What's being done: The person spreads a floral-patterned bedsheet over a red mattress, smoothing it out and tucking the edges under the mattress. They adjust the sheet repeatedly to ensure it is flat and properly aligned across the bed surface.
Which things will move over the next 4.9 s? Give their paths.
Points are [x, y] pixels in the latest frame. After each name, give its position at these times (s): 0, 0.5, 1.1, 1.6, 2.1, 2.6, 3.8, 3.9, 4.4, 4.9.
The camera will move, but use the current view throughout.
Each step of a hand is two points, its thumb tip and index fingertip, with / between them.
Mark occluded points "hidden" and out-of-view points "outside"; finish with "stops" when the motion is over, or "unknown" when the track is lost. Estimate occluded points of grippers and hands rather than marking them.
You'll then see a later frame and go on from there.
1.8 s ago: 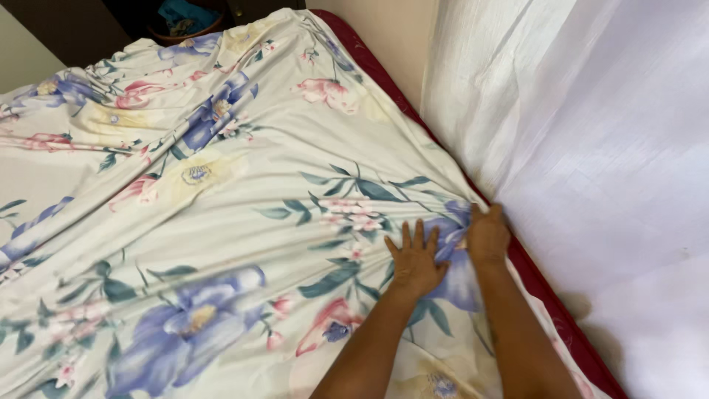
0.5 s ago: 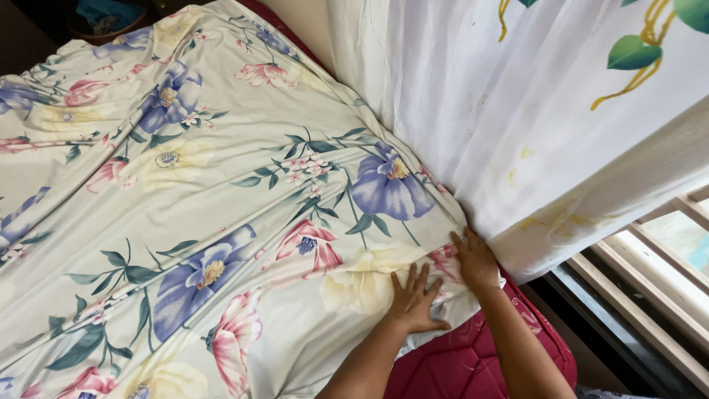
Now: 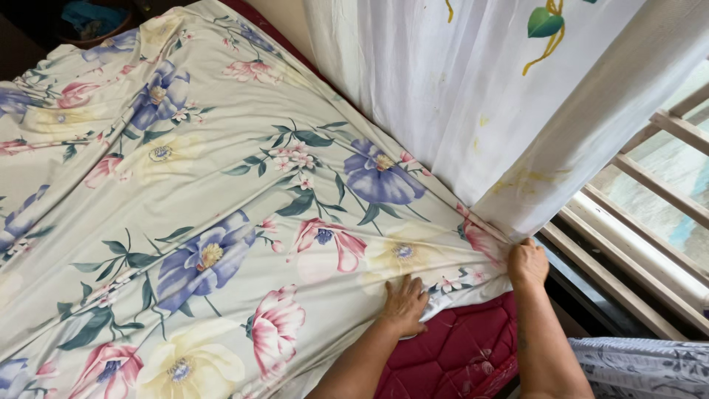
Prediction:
floral bedsheet: [216, 199] [212, 209] [200, 230] [194, 238] [171, 277] [178, 324] [178, 391] [172, 394] outside outside
left hand: [422, 317]/[424, 296] [407, 342]/[413, 319] [400, 377]/[404, 377] outside/[359, 382] outside/[320, 371] outside/[299, 389] outside outside outside outside
right hand: [510, 253]/[506, 251] [484, 291]/[477, 285] [510, 332]/[510, 327] [475, 354]/[472, 345] [364, 386]/[346, 357] [333, 398]/[320, 381] outside outside outside outside

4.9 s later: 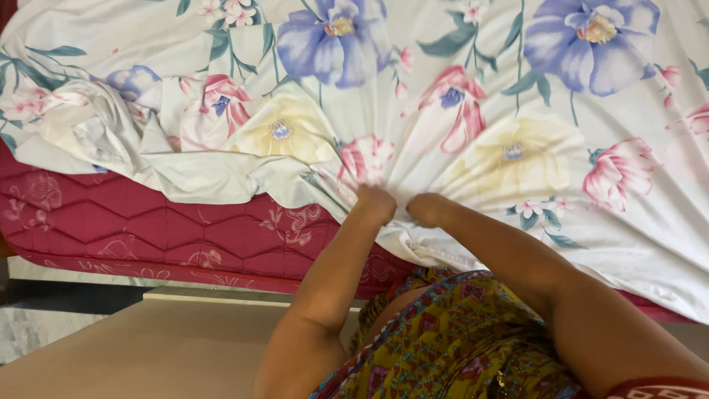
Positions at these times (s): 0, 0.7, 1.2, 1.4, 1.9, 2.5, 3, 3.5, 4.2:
floral bedsheet: [399, 111] [394, 78] [400, 37] [415, 29] [418, 37] outside outside outside outside
left hand: [386, 211]/[389, 203] [351, 161]/[358, 144] [336, 140]/[339, 132] [326, 171]/[318, 155] [291, 171]/[285, 158] [361, 108]/[349, 79] [361, 107]/[350, 77] [334, 76]/[325, 48] [322, 67]/[310, 38]
right hand: [425, 221]/[419, 218] [379, 167]/[374, 157] [379, 153]/[365, 146] [380, 137]/[357, 123] [382, 153]/[361, 133] [363, 114]/[361, 82] [363, 106]/[360, 77] [345, 70]/[354, 44] [343, 82]/[355, 57]

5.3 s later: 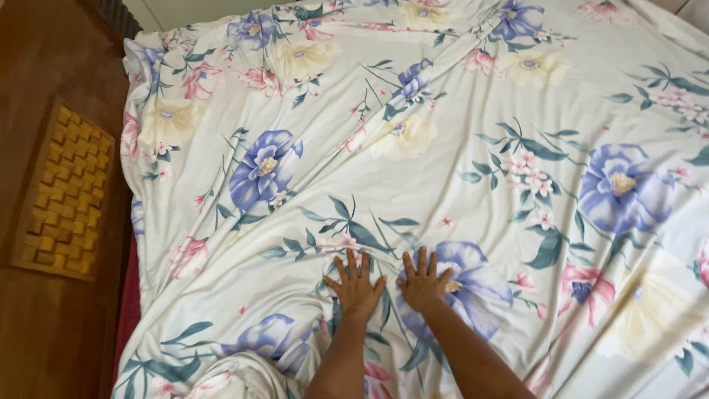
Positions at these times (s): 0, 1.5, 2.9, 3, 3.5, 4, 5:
floral bedsheet: [410, 183] [386, 186] [360, 220] [360, 215] [366, 223] [345, 251] [183, 322]
left hand: [384, 279]/[364, 254] [338, 326]/[334, 296] [304, 394]/[314, 341] [298, 397]/[311, 343] outside/[286, 362] outside outside
right hand: [397, 279]/[405, 253] [344, 313]/[358, 288] [327, 369]/[342, 343] [322, 368]/[338, 342] [303, 372]/[322, 344] outside outside

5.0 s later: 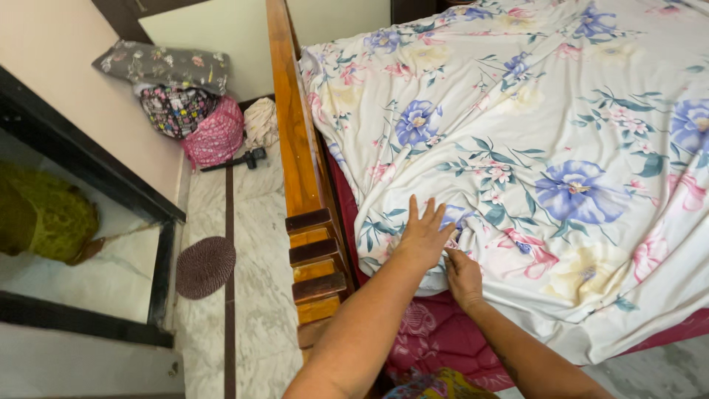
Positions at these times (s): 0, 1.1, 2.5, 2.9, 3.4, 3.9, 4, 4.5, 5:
floral bedsheet: [515, 144] [556, 140] [551, 151] [549, 155] [538, 152] [519, 148] [517, 150] [515, 151] [502, 158]
left hand: [433, 255]/[456, 229] [467, 231]/[467, 234] [466, 254]/[474, 247] [471, 260]/[478, 258] [466, 269]/[468, 265] [463, 324]/[490, 266] [468, 325]/[494, 271] [466, 337]/[482, 338] [467, 364]/[484, 363]
right hand: [449, 261]/[447, 252] [490, 243]/[488, 233] [483, 254]/[489, 231] [489, 268]/[489, 253] [491, 296]/[493, 282] [486, 308]/[490, 285] [489, 313]/[493, 291] [550, 342]/[548, 328] outside

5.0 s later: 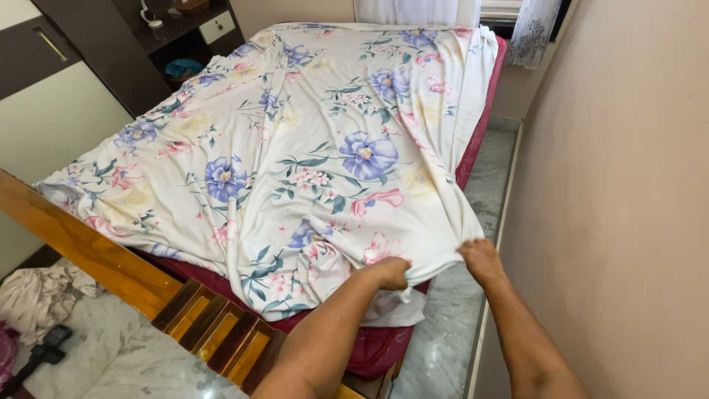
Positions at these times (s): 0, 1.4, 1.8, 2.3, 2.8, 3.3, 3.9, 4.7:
floral bedsheet: [310, 144] [311, 148] [339, 126] stops
left hand: [399, 283]/[407, 274] [368, 274]/[372, 265] [316, 177]/[310, 145] [284, 158]/[287, 131] [265, 119]/[268, 95] [249, 118]/[254, 97] [197, 111]/[205, 89] [164, 92]/[170, 72]
right hand: [468, 252]/[460, 249] [373, 321]/[364, 303] [326, 181]/[341, 153] [305, 150]/[317, 126] [282, 119]/[288, 93] [264, 123]/[265, 97] [216, 114]/[219, 89] [185, 98]/[188, 74]

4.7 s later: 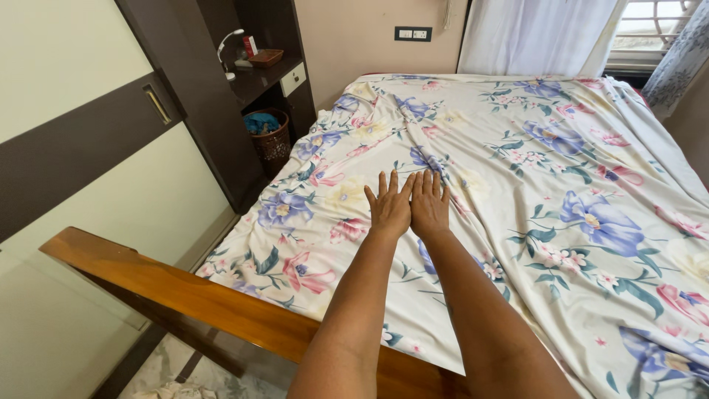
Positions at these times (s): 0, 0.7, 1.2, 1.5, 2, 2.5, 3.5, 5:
left hand: [404, 199]/[413, 172] [347, 206]/[358, 182] [309, 197]/[315, 174] [302, 191]/[311, 169] [295, 195]/[303, 172] [294, 203]/[302, 180] [257, 200]/[268, 179] [289, 271]/[308, 252]
right hand: [414, 201]/[420, 172] [364, 212]/[370, 182] [321, 199]/[327, 172] [314, 196]/[323, 171] [307, 198]/[317, 172] [310, 203]/[317, 177] [280, 209]/[292, 185] [293, 281]/[314, 258]

